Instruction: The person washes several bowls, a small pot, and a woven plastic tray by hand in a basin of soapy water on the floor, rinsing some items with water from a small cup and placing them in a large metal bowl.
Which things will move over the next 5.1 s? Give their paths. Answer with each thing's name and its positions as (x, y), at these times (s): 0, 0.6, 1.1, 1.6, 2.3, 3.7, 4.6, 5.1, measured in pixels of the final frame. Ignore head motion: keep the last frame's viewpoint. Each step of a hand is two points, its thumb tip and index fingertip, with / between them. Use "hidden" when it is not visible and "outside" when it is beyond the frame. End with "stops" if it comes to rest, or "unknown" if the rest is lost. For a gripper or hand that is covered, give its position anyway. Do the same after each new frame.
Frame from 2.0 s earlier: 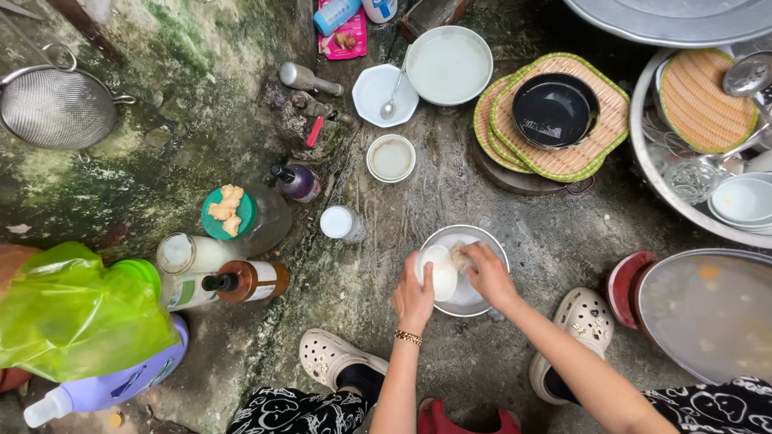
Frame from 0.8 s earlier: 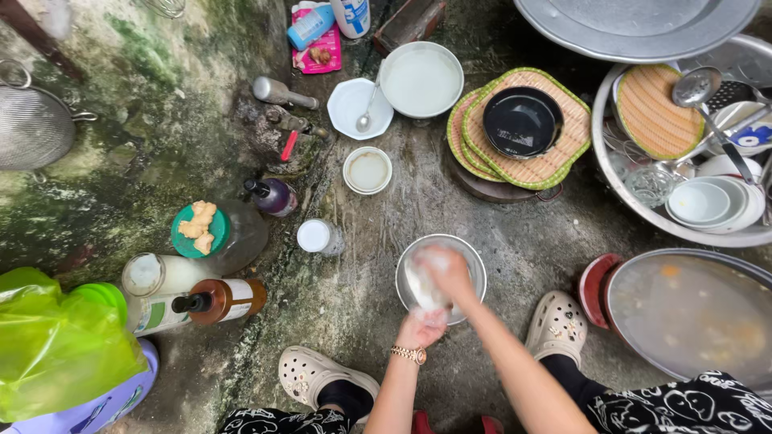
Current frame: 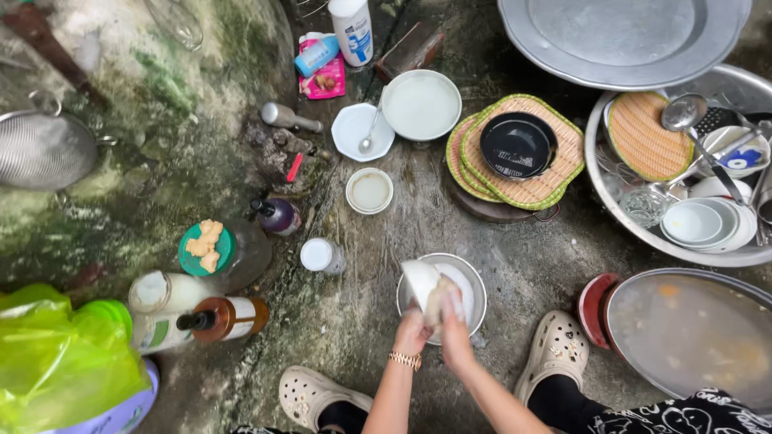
small white bowl: (421, 282) (427, 302) (428, 300) (422, 291) (422, 292) (359, 272) stops
soapy beige sponge: (442, 298) (447, 280) (452, 281) (424, 293) (427, 295) (435, 294) (435, 296) (434, 301)
left hand: (424, 305)/(425, 292) (406, 308)/(413, 279) (418, 297)/(416, 271) (404, 280)/(402, 272) (400, 281)/(398, 271) (361, 273)/(343, 275) (353, 197)/(355, 174) (368, 216)/(346, 214)
right hand: (442, 300)/(441, 283) (438, 298)/(435, 281) (439, 286)/(443, 270) (423, 305)/(417, 276) (435, 297)/(421, 282) (448, 319)/(428, 295) (447, 321)/(428, 301) (443, 327)/(425, 304)

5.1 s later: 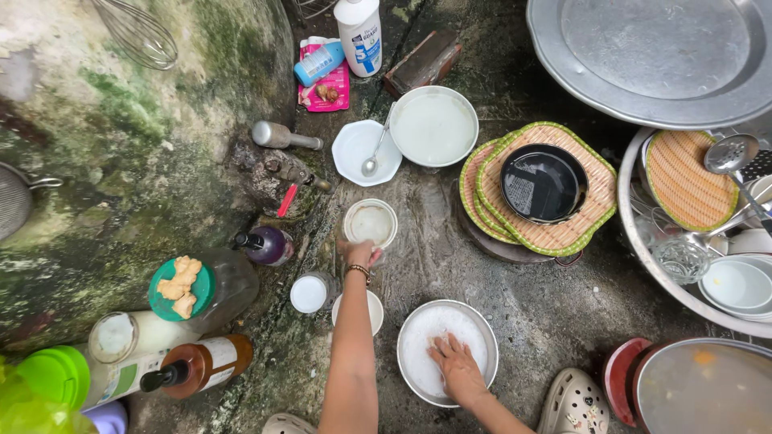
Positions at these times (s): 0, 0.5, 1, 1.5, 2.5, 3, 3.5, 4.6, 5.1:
pale blue bowl with flower print: (370, 223) (377, 214) (429, 357) (433, 377) (417, 372) (438, 374) (430, 380) (439, 356) (435, 352)
soapy beige sponge: (439, 345) (451, 340) (445, 332) (443, 362) (453, 358) (441, 344) (439, 375) (441, 356) (471, 342)
left hand: (371, 240)/(347, 236) (363, 230)/(391, 204) (410, 336)/(408, 318) (415, 346)/(414, 336) (427, 350)/(406, 327) (418, 346)/(415, 332) (423, 345)/(409, 328) (448, 360)/(453, 355) (445, 362)/(451, 358)
right hand: (448, 376)/(430, 348) (448, 357)/(442, 330) (447, 346)/(447, 328) (448, 362)/(439, 344) (450, 359)/(445, 336) (437, 362)/(429, 334) (457, 380)/(438, 364) (433, 356)/(436, 335) (457, 334)/(450, 320)

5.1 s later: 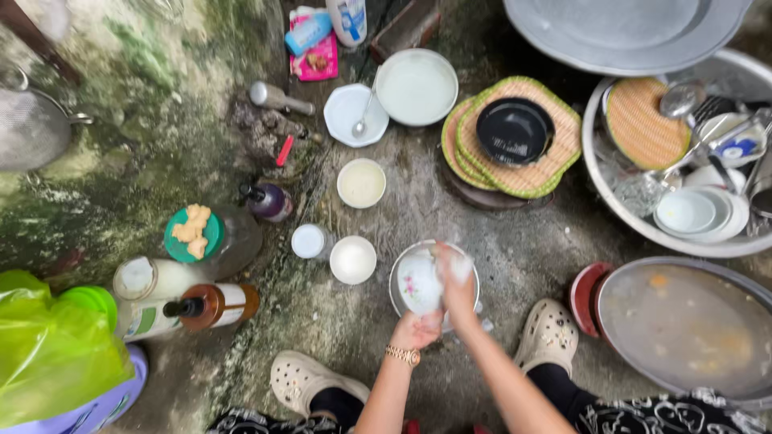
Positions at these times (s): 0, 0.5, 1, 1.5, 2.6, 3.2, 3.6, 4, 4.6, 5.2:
pale blue bowl with flower print: (421, 283) (412, 278) (421, 276) (430, 292) (432, 291) (391, 275) (412, 299) (426, 301) (399, 281) (419, 298)
soapy beige sponge: (451, 265) (426, 304) (443, 291) (449, 271) (460, 280) (430, 288) (422, 302) (428, 281) (434, 289) (426, 288)
left hand: (431, 298)/(436, 294) (430, 297)/(434, 298) (425, 300)/(426, 293) (413, 296)/(418, 268) (418, 297)/(425, 266) (385, 270)/(372, 260) (400, 275)/(395, 268) (410, 277)/(411, 275) (408, 277)/(389, 264) (408, 278)/(410, 275)
right hand: (439, 258)/(433, 248) (414, 304)/(418, 282) (452, 276)/(433, 272) (439, 286)/(440, 266) (443, 284)/(445, 267) (427, 295)/(428, 280) (423, 304)/(417, 287) (421, 290)/(422, 280) (437, 303)/(428, 284) (423, 296)/(420, 274)

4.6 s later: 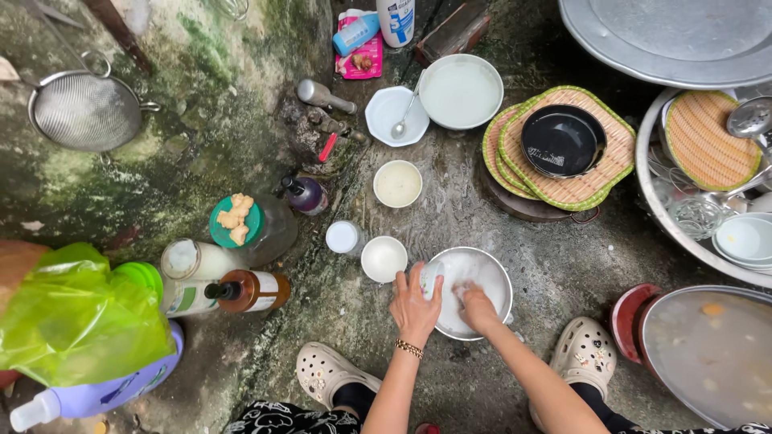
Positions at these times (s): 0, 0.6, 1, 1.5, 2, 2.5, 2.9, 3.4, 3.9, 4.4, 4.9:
pale blue bowl with flower print: (431, 281) (449, 299) (449, 301) (447, 286) (440, 283) (451, 294) (447, 287) (460, 293) (444, 278) (438, 295) (404, 268)
soapy beige sponge: (463, 292) (457, 290) (454, 299) (466, 289) (470, 285) (469, 266) (470, 277) (453, 248) (473, 295) (447, 295) (454, 300)
left hand: (441, 278)/(422, 263) (440, 278)/(440, 276) (435, 273)/(435, 272) (455, 303)/(469, 303) (453, 305)/(459, 296) (462, 318)/(465, 317) (460, 307)/(460, 307) (461, 307)/(469, 311) (427, 281)/(416, 262) (427, 278)/(427, 274) (384, 268)/(389, 276)
right hand: (465, 306)/(457, 286) (452, 298)/(451, 276) (444, 305)/(444, 285) (464, 291)/(464, 271) (463, 284)/(459, 269) (458, 258)/(455, 249) (472, 263)/(462, 257) (440, 260)/(436, 240) (482, 285)/(473, 274) (442, 302)/(441, 286) (455, 305)/(449, 292)

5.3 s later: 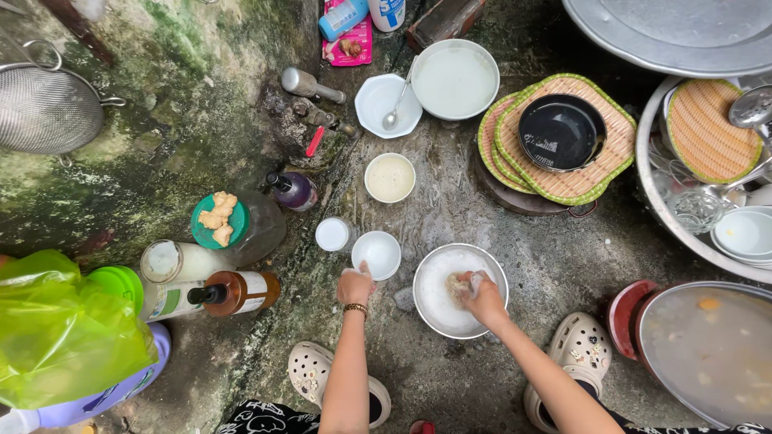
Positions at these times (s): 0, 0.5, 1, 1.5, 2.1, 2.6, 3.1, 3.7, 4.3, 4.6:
cream ceramic bowl: (390, 177) (390, 177) (416, 144) (433, 202) (450, 297) (443, 296) (441, 285) (446, 276) (441, 276) (443, 290)
soapy beige sponge: (463, 286) (453, 282) (451, 289) (452, 288) (463, 277) (446, 306) (445, 298) (439, 293) (446, 300) (450, 305)
left hand: (365, 260)/(367, 282) (394, 198)/(379, 196) (412, 158)/(416, 151) (422, 224)/(402, 197) (435, 278)/(432, 270) (431, 270)/(429, 264) (425, 260)/(422, 259) (431, 259)/(430, 247) (424, 273)/(417, 260) (427, 269)/(419, 253)
right hand: (461, 292)/(462, 278) (459, 291)/(450, 283) (460, 300)/(447, 284) (454, 296)/(445, 284) (453, 290)/(452, 278) (445, 313)/(437, 298) (456, 317)/(438, 293) (437, 312)/(427, 292) (444, 317)/(433, 298) (461, 311)/(431, 300)

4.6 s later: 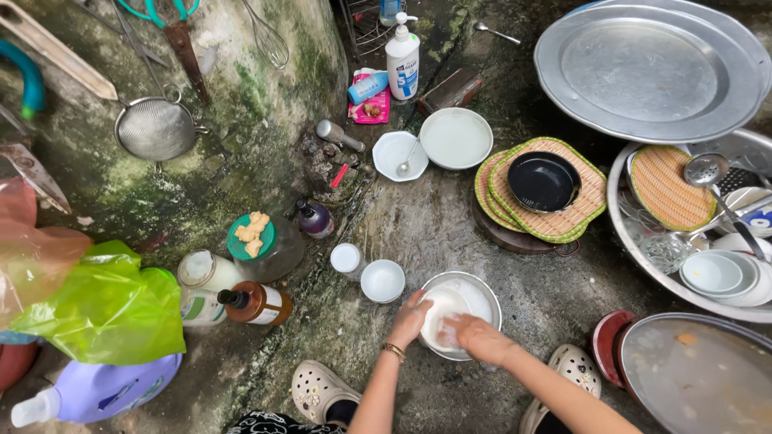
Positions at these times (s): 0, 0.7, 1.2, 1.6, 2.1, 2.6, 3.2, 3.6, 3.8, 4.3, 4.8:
soapy beige sponge: (450, 332) (478, 315) (457, 290) (442, 283) (460, 292) (443, 309) (456, 291) (446, 277) (465, 297) (458, 274) (442, 285)
left hand: (429, 299)/(422, 286) (422, 288)/(437, 289) (432, 294)/(438, 303) (421, 293)/(435, 299) (412, 294)/(429, 289) (415, 298)/(434, 297) (408, 293)/(426, 288) (420, 291)/(436, 294) (405, 292)/(425, 286) (409, 287)/(428, 282) (420, 296)/(433, 288)
right hand: (460, 338)/(433, 326) (466, 292)/(462, 290) (452, 285)/(462, 267) (441, 280)/(437, 277) (460, 289)/(455, 282) (437, 310)/(439, 300) (457, 278)/(449, 276) (445, 265)/(440, 264) (472, 291)/(464, 283) (457, 254)/(440, 258) (430, 278)/(424, 279)

